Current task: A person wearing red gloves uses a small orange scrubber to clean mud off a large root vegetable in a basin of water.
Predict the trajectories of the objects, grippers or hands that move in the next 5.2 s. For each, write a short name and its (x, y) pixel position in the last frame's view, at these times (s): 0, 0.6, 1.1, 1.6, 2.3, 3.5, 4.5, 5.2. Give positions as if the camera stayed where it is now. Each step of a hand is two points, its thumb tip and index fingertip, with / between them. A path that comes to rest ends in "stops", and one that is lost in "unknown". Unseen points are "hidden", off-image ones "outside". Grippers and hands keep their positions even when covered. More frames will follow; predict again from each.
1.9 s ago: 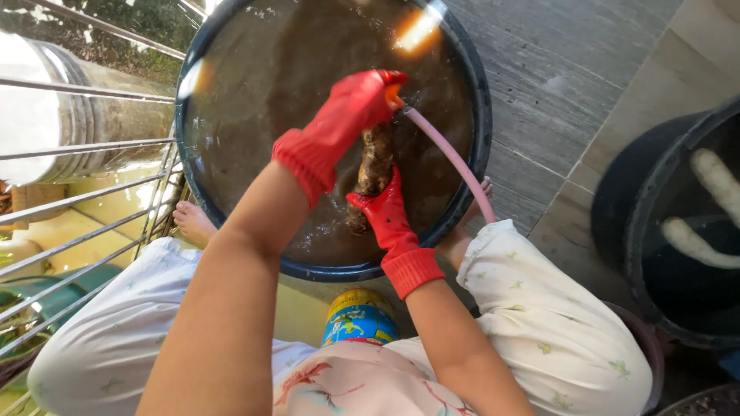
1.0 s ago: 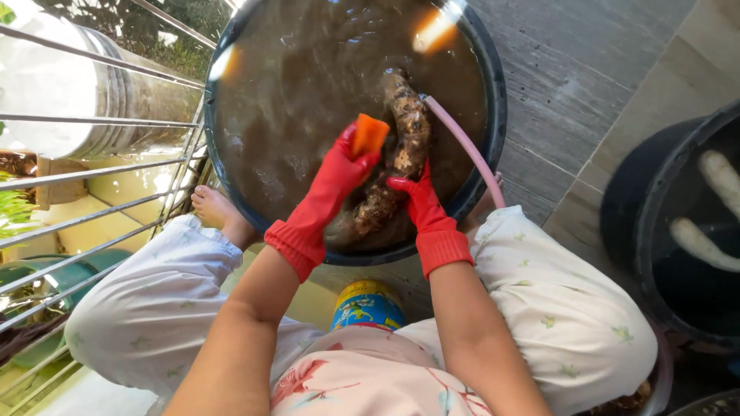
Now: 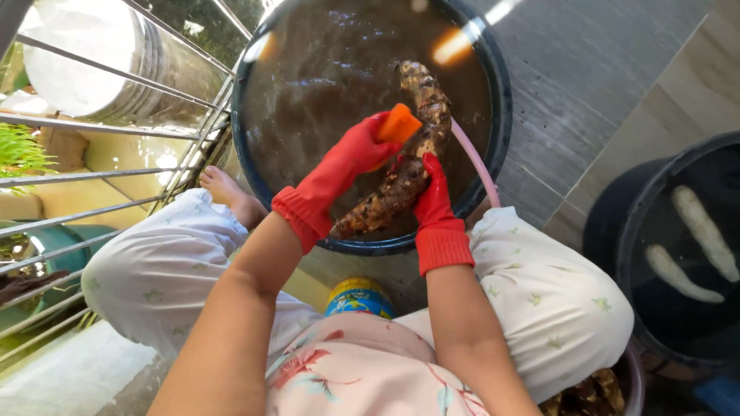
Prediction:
orange scrub brush: (397, 127) (373, 100) (358, 145) (355, 117) (387, 135) (388, 149) (378, 156) (345, 115)
large curved brown root vegetable: (419, 159) (411, 168) (409, 171) (405, 177) (462, 150) (438, 161) (428, 160) (425, 163)
left hand: (402, 149)/(390, 113) (386, 118)/(364, 88) (355, 164)/(352, 134) (363, 133)/(345, 104) (375, 145)/(384, 128) (396, 161)/(386, 144) (387, 165)/(377, 150) (350, 139)/(343, 121)
right hand: (433, 148)/(412, 145) (443, 161)/(388, 156) (441, 170)/(387, 160) (425, 170)/(377, 168) (464, 156)/(460, 156) (413, 166)/(452, 136) (409, 169)/(451, 139) (405, 164)/(446, 140)

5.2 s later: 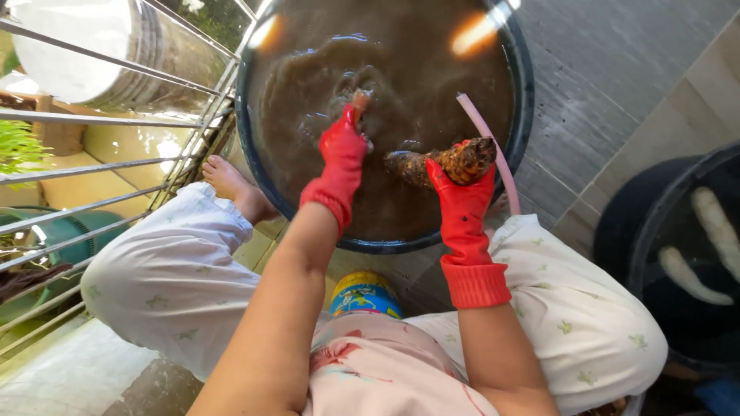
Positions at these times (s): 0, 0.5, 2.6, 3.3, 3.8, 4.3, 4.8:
orange scrub brush: (360, 105) (374, 142) (375, 193) (427, 148) (446, 205) (464, 161) (389, 174)
large curved brown root vegetable: (445, 164) (455, 157) (403, 203) (429, 208) (420, 185) (462, 206) (439, 203)
left hand: (364, 131)/(357, 112) (378, 156)/(363, 134) (402, 253)/(392, 196) (419, 180)/(418, 112) (443, 215)/(449, 183) (450, 186)/(446, 137) (388, 195)/(384, 158)
right hand: (424, 164)/(469, 140) (431, 146)/(490, 129) (458, 217)/(440, 183) (482, 212)/(483, 191) (489, 181)/(488, 178) (492, 200)/(481, 171) (476, 208)/(469, 185)

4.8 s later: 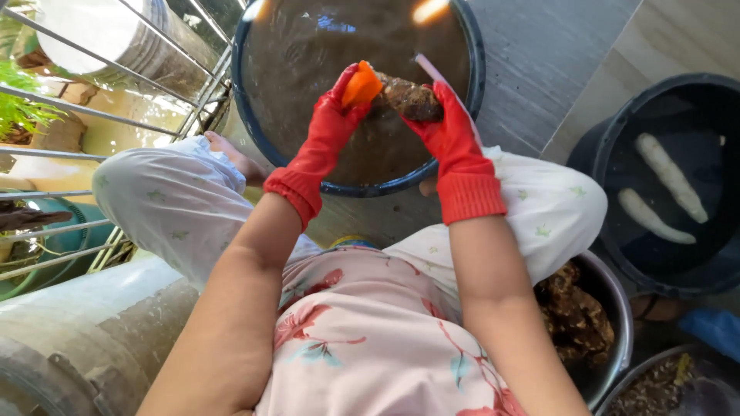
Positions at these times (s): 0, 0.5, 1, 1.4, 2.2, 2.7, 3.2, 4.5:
orange scrub brush: (362, 87) (443, 75) (402, 75) (370, 118) (441, 64) (359, 73) (373, 62) (336, 94)
large curved brown root vegetable: (405, 97) (371, 89) (373, 74) (394, 78) (375, 74) (401, 73) (414, 67) (404, 71)
left hand: (363, 110)/(356, 68) (430, 99)/(427, 49) (401, 95)/(391, 58) (370, 130)/(365, 100) (429, 87)/(428, 44) (365, 84)/(350, 53) (379, 81)/(363, 50) (346, 100)/(335, 88)
right hand: (434, 90)/(428, 81) (422, 75)/(413, 70) (431, 64)/(420, 57) (435, 58)/(422, 56) (433, 57)/(422, 59) (437, 51)/(424, 56) (444, 51)/(431, 58) (461, 54)/(452, 60)

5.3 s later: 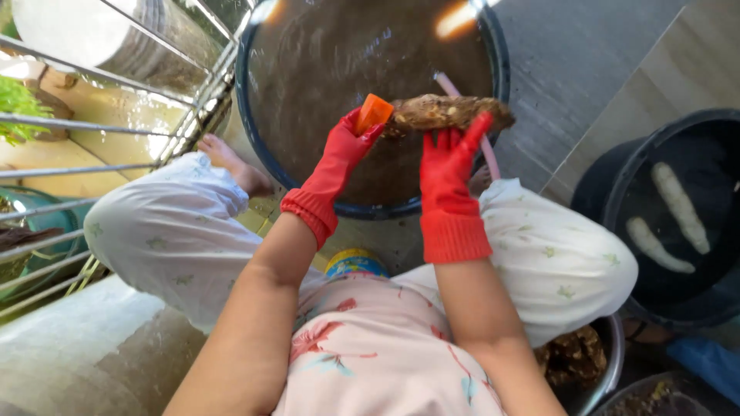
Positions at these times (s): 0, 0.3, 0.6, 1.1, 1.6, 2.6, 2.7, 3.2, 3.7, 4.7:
orange scrub brush: (373, 114) (335, 134) (367, 127) (456, 100) (409, 96) (369, 128) (407, 120) (414, 106) (372, 103) (314, 115)
large curved brown root vegetable: (446, 113) (444, 142) (454, 137) (467, 129) (451, 135) (455, 145) (461, 142) (447, 141) (419, 156) (427, 169)
left hand: (381, 130)/(361, 112) (339, 147)/(325, 123) (369, 131)/(357, 111) (462, 123)/(448, 92) (413, 118)/(399, 94) (382, 133)/(370, 123) (422, 127)/(407, 114) (419, 134)/(406, 114) (373, 116)/(364, 90) (332, 118)/(301, 104)
right hand: (491, 111)/(474, 107) (457, 116)/(463, 114) (484, 110)/(459, 101) (493, 113)/(476, 97) (459, 143)/(467, 106) (441, 145)/(474, 113) (443, 150)/(475, 114) (430, 155)/(464, 121) (436, 195)/(468, 139) (457, 182)/(495, 141)

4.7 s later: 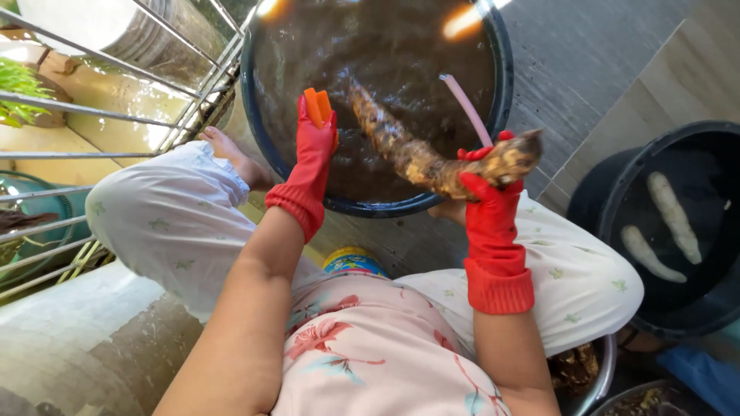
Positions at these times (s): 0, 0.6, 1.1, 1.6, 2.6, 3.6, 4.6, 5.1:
orange scrub brush: (318, 110) (331, 157) (328, 177) (338, 188) (301, 131) (390, 18) (308, 88) (289, 122)
large curved brown root vegetable: (430, 165) (367, 161) (353, 156) (346, 148) (426, 178) (400, 176) (432, 151) (542, 87)
left hand: (336, 113)/(305, 97) (295, 97)/(335, 97) (352, 148)/(330, 113) (370, 158)/(344, 122) (334, 146)/(316, 120) (407, 52)/(379, 13) (315, 90)/(302, 75) (291, 117)/(285, 110)
right hand: (459, 179)/(498, 140) (463, 168)/(452, 165) (424, 187)/(406, 186) (409, 190)/(388, 194) (395, 193)/(430, 163) (378, 208)/(409, 160) (402, 164)/(436, 135) (532, 65)/(586, 40)

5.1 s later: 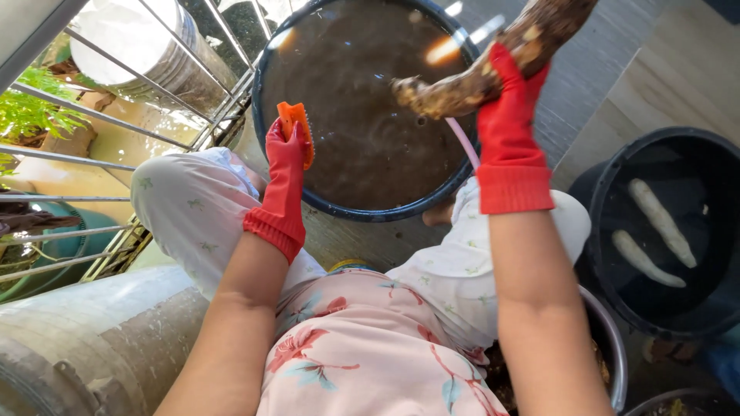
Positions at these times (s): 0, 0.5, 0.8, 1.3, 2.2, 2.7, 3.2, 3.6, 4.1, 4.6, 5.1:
orange scrub brush: (296, 127) (301, 132) (297, 141) (297, 142) (293, 149) (308, 161) (328, 153) (347, 144) (378, 131) (359, 73) (367, 84)
large curved brown root vegetable: (505, 64) (703, 148) (636, 312) (577, 380) (571, 344) stops
small slender brown root vegetable: hidden hidden hidden hidden hidden hidden hidden (390, 130) (382, 102) (366, 140) (376, 137)
left hand: (297, 121)/(292, 117) (300, 124)/(300, 124) (297, 132)/(296, 132) (299, 135)/(299, 133) (314, 157)/(283, 144) (326, 166)/(299, 150) (320, 156)/(307, 159) (330, 153)/(315, 142) (377, 144)/(377, 115) (369, 88)/(360, 61) (365, 101)/(363, 71)
right hand: (497, 54)/(541, 36) (661, 145)/outside (617, 311)/(650, 298) (553, 379)/(576, 378) (625, 310)/(657, 335) (426, 107)/(436, 113) (401, 133)/(420, 126) (371, 131)/(383, 129) (388, 120)/(375, 123) (378, 129)/(360, 143) (387, 126)/(369, 141)

